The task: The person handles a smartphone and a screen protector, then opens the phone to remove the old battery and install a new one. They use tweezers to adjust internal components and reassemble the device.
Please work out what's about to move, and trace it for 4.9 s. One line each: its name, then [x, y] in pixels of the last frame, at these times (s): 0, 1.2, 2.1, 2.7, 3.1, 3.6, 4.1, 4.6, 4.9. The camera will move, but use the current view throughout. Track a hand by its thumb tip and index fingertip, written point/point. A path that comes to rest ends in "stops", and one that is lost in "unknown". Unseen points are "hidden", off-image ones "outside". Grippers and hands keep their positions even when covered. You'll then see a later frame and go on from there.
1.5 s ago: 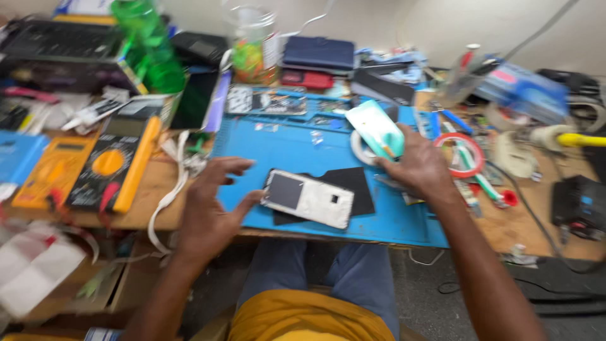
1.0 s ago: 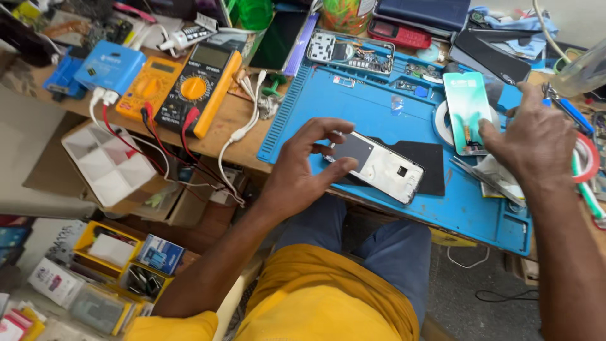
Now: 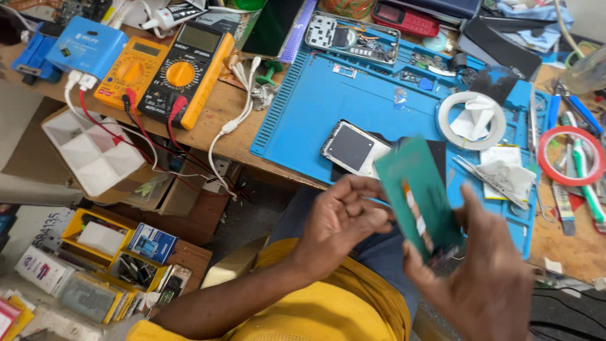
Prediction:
opened smartphone body: [358, 152] [358, 152] [393, 135] [408, 144] [418, 149] [445, 167] [467, 224] [402, 147] [393, 144]
replacement phone screen with green backing: [418, 199] [538, 244] [473, 194] [529, 203] [525, 206] outside outside [501, 191] [476, 180]
left hand: [382, 213]/[386, 187] [295, 163]/[288, 130] [318, 134]/[363, 117] [366, 118]/[393, 124] [384, 109]/[414, 128] [396, 117]/[432, 132] [368, 189]/[442, 175] [348, 150]/[389, 131] [339, 150]/[378, 128]
right hand: [419, 251]/[477, 200] [548, 257]/[521, 211] [479, 236]/[452, 189] [519, 249]/[510, 193] [515, 253]/[505, 198] [594, 306]/[592, 242] outside [481, 245]/[551, 187] [467, 248]/[529, 184]

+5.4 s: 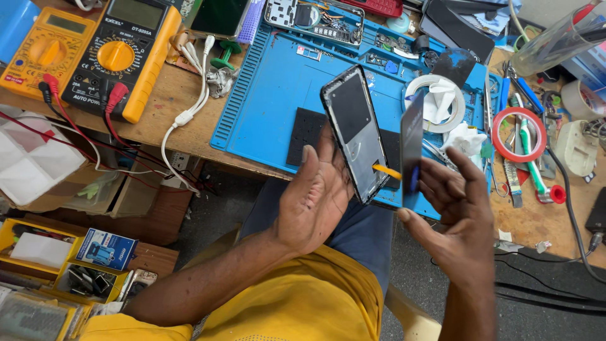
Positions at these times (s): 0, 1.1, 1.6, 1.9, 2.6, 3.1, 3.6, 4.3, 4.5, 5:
opened smartphone body: [355, 134] [348, 125] [343, 122] [344, 128] [356, 123] [349, 137] [350, 147] [352, 158] [364, 157] [366, 170]
replacement phone screen with green backing: [412, 150] [378, 120] [372, 122] [367, 122] [368, 119] [349, 137] [350, 147] [352, 158] [364, 157] [366, 170]
left hand: [305, 147]/[340, 111] [315, 146]/[343, 105] [316, 145]/[341, 104] [314, 145]/[341, 104] [344, 154]/[345, 105] [332, 141]/[337, 110] [331, 143]/[343, 126] [344, 148]/[348, 120] [350, 154]/[363, 123] [358, 133]/[365, 122]
right hand: [400, 212]/[451, 148] [366, 182]/[405, 121] [363, 184]/[400, 122] [359, 184]/[392, 124] [351, 183]/[383, 131] [379, 192]/[396, 155] [369, 186]/[373, 181] [394, 163]/[408, 132] [390, 158]/[390, 138] [397, 165]/[403, 143]

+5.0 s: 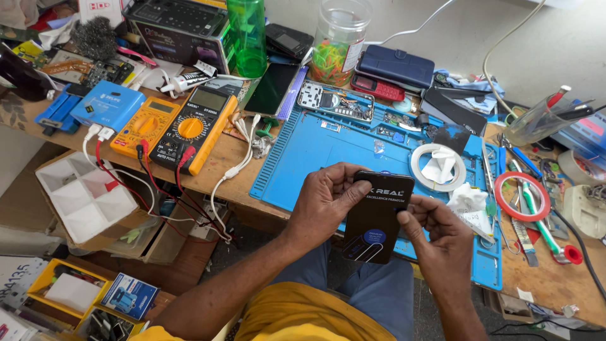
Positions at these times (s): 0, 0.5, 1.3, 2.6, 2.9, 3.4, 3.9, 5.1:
opened smartphone body: [376, 218] [372, 218] [382, 189] [242, 181] [256, 176] [307, 204] [319, 212] [341, 239]
replacement phone screen with green backing: [376, 218] [372, 218] [382, 189] [242, 181] [256, 176] [307, 204] [319, 212] [341, 239]
small crumpled wipe: [261, 146] [261, 146] [261, 146] [263, 130] [316, 177] [326, 184] [342, 198] [344, 187]
left hand: [367, 186]/[372, 179] [361, 176]/[368, 170] [368, 208]/[369, 177] [234, 188]/[213, 163] [252, 181]/[230, 154] [304, 208]/[285, 173] [317, 214]/[300, 175] [335, 245]/[342, 201]
right hand: [402, 216]/[406, 199] [387, 237]/[394, 209] [397, 240]/[402, 200] [269, 131]/[265, 124] [324, 182]/[320, 174] [329, 189]/[329, 186] [344, 205]/[344, 205] [355, 196]/[357, 188]

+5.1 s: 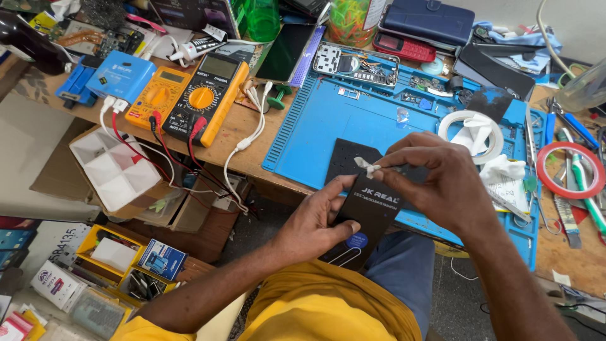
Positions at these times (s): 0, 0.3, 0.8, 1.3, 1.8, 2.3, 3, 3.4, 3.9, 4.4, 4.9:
opened smartphone body: [363, 223] [368, 230] [362, 246] [345, 175] [357, 185] [365, 200] [379, 215] [421, 188] [388, 183] [365, 177] [371, 184]
replacement phone screen with green backing: [363, 223] [368, 230] [362, 246] [345, 175] [357, 185] [365, 200] [379, 215] hidden hidden hidden hidden
small crumpled wipe: [367, 168] [365, 160] [391, 208] [423, 195] [386, 208] [399, 185] [467, 150] [481, 289] hidden hidden hidden
left hand: [355, 229]/[365, 183] [357, 238]/[373, 194] [352, 217]/[381, 210] [359, 189]/[351, 167] [368, 193]/[354, 162] [378, 210]/[363, 176] [381, 225]/[369, 184] [382, 194]/[415, 185] [348, 187]/[363, 144] [339, 182]/[354, 142] [339, 183]/[352, 142]
right hand: [379, 178]/[381, 169] [375, 170]/[377, 161] [404, 219]/[398, 203] [421, 204]/[428, 198] [385, 218]/[387, 215] [395, 194]/[396, 198] [460, 164]/[469, 149] [490, 300]/[489, 289] [515, 326]/[516, 326] [381, 180]/[367, 167] [366, 181]/[360, 171]

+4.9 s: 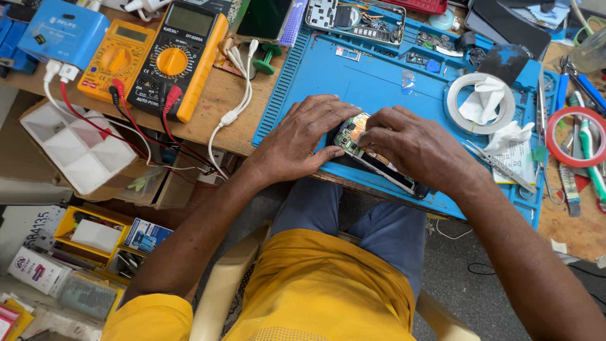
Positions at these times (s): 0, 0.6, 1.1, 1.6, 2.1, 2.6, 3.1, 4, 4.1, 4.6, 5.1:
opened smartphone body: [377, 156] [384, 152] [376, 145] [372, 140] [373, 138] [372, 138] [371, 139] [369, 138] [368, 138] [363, 135] [364, 135]
left hand: [340, 155]/[358, 108] [341, 156]/[362, 114] [343, 157]/[360, 126] [346, 155]/[357, 135] [348, 156]/[357, 138] [347, 155]/[359, 137] [346, 157]/[359, 137] [344, 162]/[363, 137] [344, 161]/[360, 133] [342, 160]/[356, 129] [341, 158]/[354, 129]
right hand: [370, 153]/[363, 141] [408, 149]/[411, 139] [382, 163]/[384, 148] [377, 157]/[375, 145] [375, 157]/[371, 146] [374, 158]/[371, 147] [374, 157]/[372, 146] [372, 156]/[368, 145] [372, 157]/[368, 144] [369, 154]/[359, 141] [373, 155]/[360, 141]

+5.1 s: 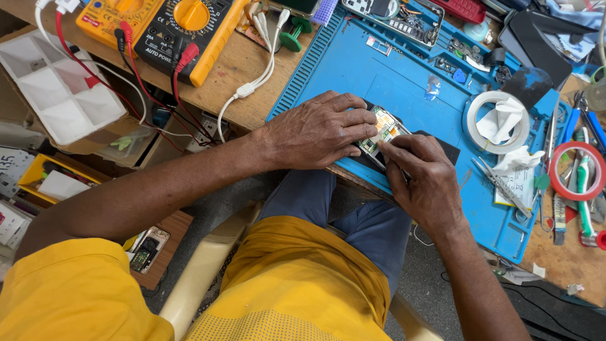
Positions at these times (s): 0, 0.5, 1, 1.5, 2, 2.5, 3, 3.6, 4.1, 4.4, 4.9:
opened smartphone body: [384, 137] [383, 137] [403, 156] [394, 166] [394, 163] [390, 163] [391, 160] [406, 159] [409, 165] [408, 161] [403, 162]
metal tweezers: [503, 189] [503, 189] [503, 189] [503, 189] [503, 189] [503, 189] [503, 189] [503, 189] [498, 183] [504, 185] [430, 163]
left hand: [356, 158]/[375, 129] [357, 157]/[374, 130] [353, 156]/[370, 134] [360, 133]/[378, 115] [359, 161]/[376, 145] [361, 174]/[384, 145] [358, 172]/[382, 143] [372, 194]/[386, 152] [374, 184]/[384, 157] [371, 179]/[381, 153] [370, 179]/[378, 155]
right hand: [389, 160]/[379, 144] [396, 162]/[379, 144] [411, 196]/[429, 143] [397, 146]/[391, 137] [382, 143]/[384, 135] [405, 159]/[402, 147] [367, 212]/[386, 162] [414, 206]/[441, 168] [510, 199]/[514, 185] [513, 202]/[513, 188] [449, 176]/[449, 164]

